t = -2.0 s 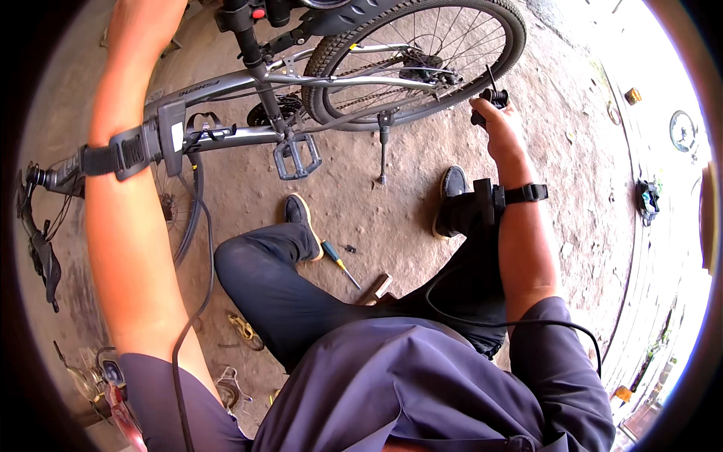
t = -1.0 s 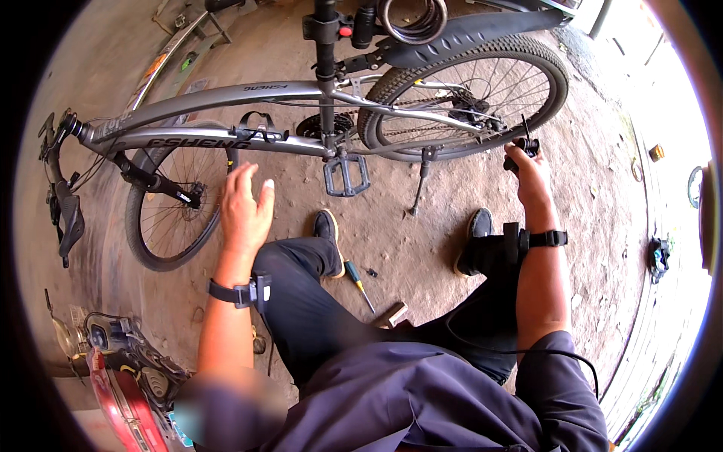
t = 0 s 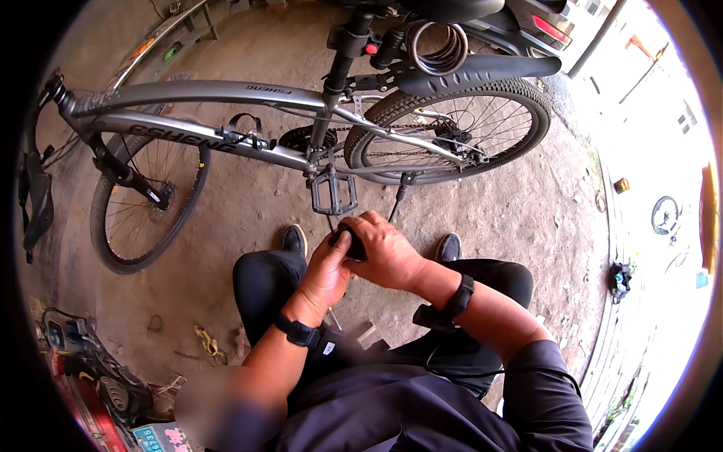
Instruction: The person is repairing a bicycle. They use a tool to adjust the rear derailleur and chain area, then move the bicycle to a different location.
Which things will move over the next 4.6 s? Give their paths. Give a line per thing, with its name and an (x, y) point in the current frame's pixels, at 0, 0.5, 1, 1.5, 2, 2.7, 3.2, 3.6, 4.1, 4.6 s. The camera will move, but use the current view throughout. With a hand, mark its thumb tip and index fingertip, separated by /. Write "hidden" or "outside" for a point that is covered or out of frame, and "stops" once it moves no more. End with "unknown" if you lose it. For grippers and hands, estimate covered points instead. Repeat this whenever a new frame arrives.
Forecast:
black folding hex key multi-tool: (350, 242) (346, 248) (345, 249) (349, 253) (352, 251) (357, 258) (361, 257) (361, 256) (364, 254) (362, 249)
black plastic bicycle mudguard: (474, 71) (474, 71) (474, 71) (445, 85) (448, 82) (469, 77) (469, 77) (469, 77) (469, 77) (475, 73)
left hand: (345, 232)/(361, 222) (334, 239)/(351, 239) (333, 242)/(349, 240) (340, 244)/(355, 243) (343, 243)/(356, 243) (350, 249)/(363, 251) (356, 248)/(365, 250) (356, 246)/(365, 249) (357, 243)/(366, 245) (355, 240)/(364, 242)
right hand: (349, 260)/(347, 220) (442, 44)/(454, 21) (474, 50)/(478, 40) (446, 49)/(438, 52) (450, 53)/(443, 51) (499, 224)/(499, 217) (484, 253)/(482, 243) (484, 251)/(482, 242) (516, 108)/(511, 105) (518, 75)/(515, 76)

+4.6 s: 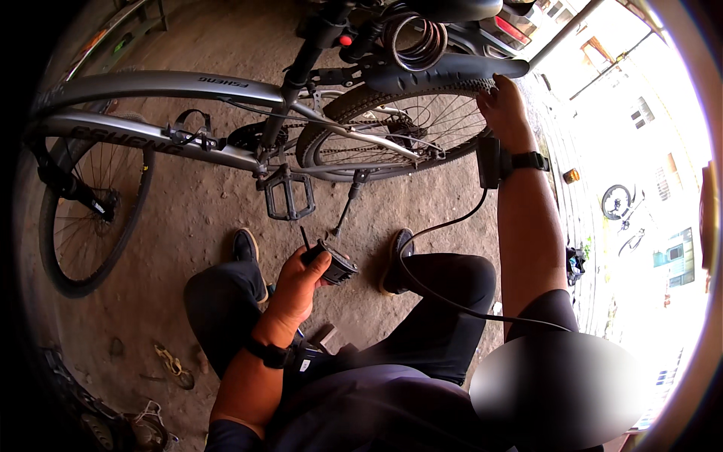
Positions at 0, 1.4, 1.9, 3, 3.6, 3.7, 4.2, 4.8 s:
black folding hex key multi-tool: (333, 262) (335, 259) (335, 259) (338, 259) (348, 245) (334, 240) (298, 238) (270, 248)
left hand: (325, 254)/(334, 254) (328, 250)/(335, 251) (330, 249)/(337, 249) (332, 248)/(338, 249) (340, 228)/(345, 230) (327, 217)/(332, 219) (287, 210)/(295, 214) (255, 220)/(273, 224)
right hand: (494, 75)/(489, 75) (491, 56)/(484, 57) (457, 58)/(450, 62) (468, 102)/(457, 104) (481, 220)/(467, 220) (479, 222)/(467, 222) (471, 222)/(460, 220) (468, 217)/(457, 222)

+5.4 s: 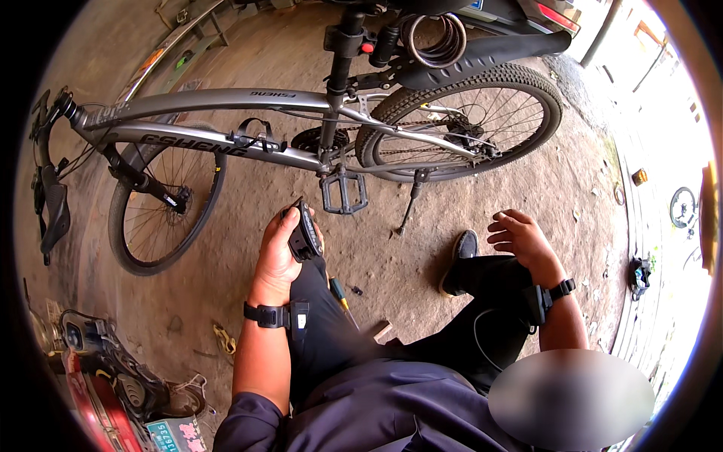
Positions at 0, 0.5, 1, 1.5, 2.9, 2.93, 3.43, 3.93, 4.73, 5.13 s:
black folding hex key multi-tool: (303, 232) (305, 231) (305, 233) (396, 234) (443, 184) (442, 184) (438, 187) (436, 188) stops
left hand: (290, 207)/(311, 212) (292, 208)/(311, 211) (292, 209)/(311, 212) (396, 219)/(394, 218) (389, 26)/(364, 20) (389, 26)/(364, 19) (389, 24)/(364, 19) (389, 24)/(364, 18) (383, 30)/(358, 14) (383, 44)/(359, 15)
right hand: (501, 214)/(495, 218) (503, 214)/(496, 218) (501, 215)/(495, 218) (423, 245)/(411, 236) (432, 204)/(426, 194) (432, 204)/(426, 195) (427, 207)/(423, 199) (425, 207)/(420, 198) (423, 208)/(415, 196) (421, 212)/(415, 197)

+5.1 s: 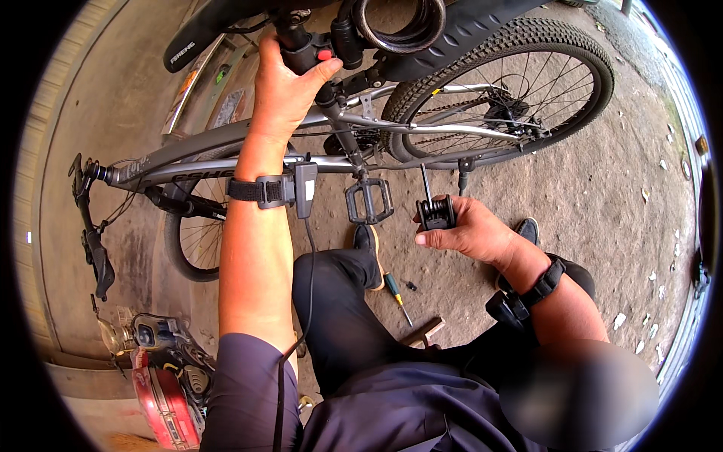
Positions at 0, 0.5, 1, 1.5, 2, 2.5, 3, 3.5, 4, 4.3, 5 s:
black folding hex key multi-tool: (435, 214) (434, 216) (440, 213) (426, 213) (416, 233) stops
left hand: (339, 61)/(300, 38) (337, 62)/(300, 39) (331, 200)/(323, 181) (391, 279)/(387, 261) (394, 277)/(391, 260) stops
right hand: (418, 242)/(419, 222) (420, 243)/(420, 222) (420, 240)/(425, 224) (409, 237)/(416, 221) (409, 255)/(413, 229) stops

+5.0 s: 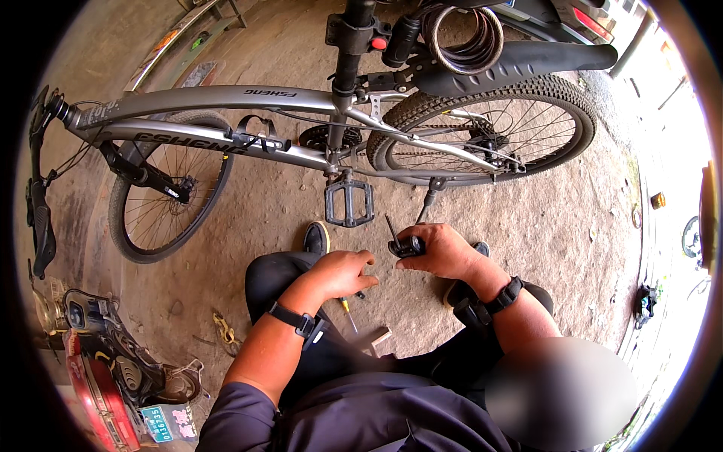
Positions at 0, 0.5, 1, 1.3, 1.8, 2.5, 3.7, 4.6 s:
black folding hex key multi-tool: (408, 245) (408, 245) (408, 246) (408, 246) (407, 246) (408, 247) (460, 215) (462, 215)
right hand: (402, 267)/(401, 240) (401, 267)/(401, 240) (401, 268)/(401, 241) (402, 268)/(402, 240) (401, 268)/(401, 242) (401, 269)/(401, 241) (452, 239)/(457, 216) (453, 240)/(461, 221)

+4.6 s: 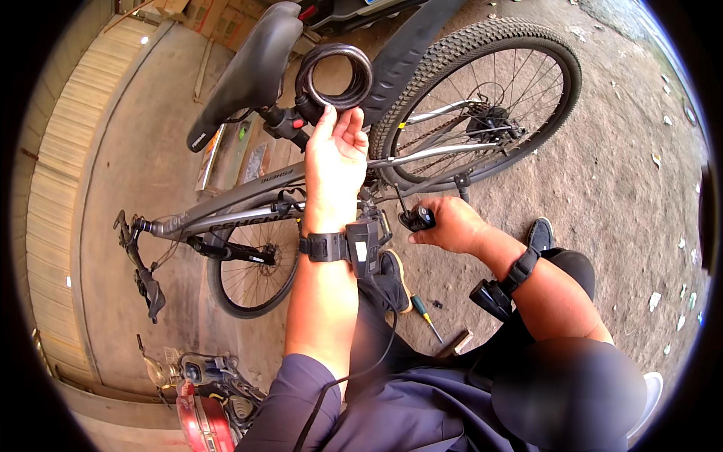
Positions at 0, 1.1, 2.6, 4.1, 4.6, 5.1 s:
black folding hex key multi-tool: (418, 218) (417, 214) (274, 198) (392, 254) (354, 217) (338, 194)
left hand: (324, 108)/(338, 105) (353, 156)/(353, 143) (254, 182)/(275, 188) (392, 247)/(397, 241) (330, 209)/(351, 204) (313, 188)/(337, 182)
right hand: (413, 241)/(422, 223) (409, 238)/(418, 219) (397, 249)/(394, 215) (395, 222)/(398, 218) (396, 210)/(398, 203) (398, 209)/(400, 203)

